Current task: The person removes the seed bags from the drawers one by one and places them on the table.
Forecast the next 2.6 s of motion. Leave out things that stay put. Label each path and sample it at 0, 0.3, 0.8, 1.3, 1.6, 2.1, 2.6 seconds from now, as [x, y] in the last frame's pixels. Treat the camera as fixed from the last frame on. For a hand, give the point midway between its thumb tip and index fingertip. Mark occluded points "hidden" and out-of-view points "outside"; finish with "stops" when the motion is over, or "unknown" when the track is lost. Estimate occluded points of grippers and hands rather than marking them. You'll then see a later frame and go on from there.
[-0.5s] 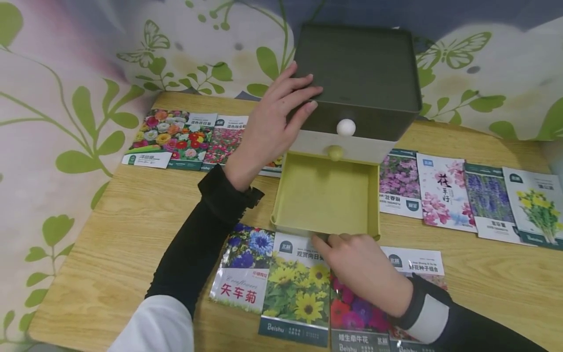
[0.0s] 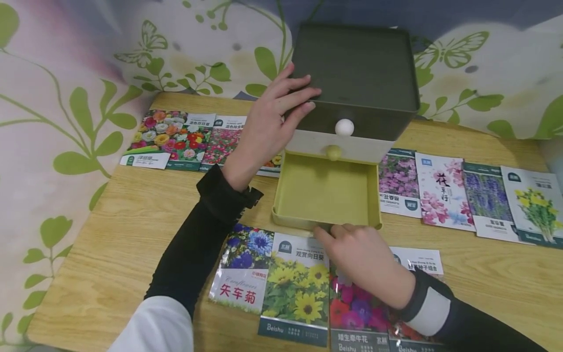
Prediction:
yellow-green plastic drawer: [328, 192] [329, 189] [329, 185] [330, 181] [330, 177] [331, 174] [331, 170]
right hand: [321, 233] [321, 229] [325, 220] [327, 211] [326, 205] [326, 197] [326, 187]

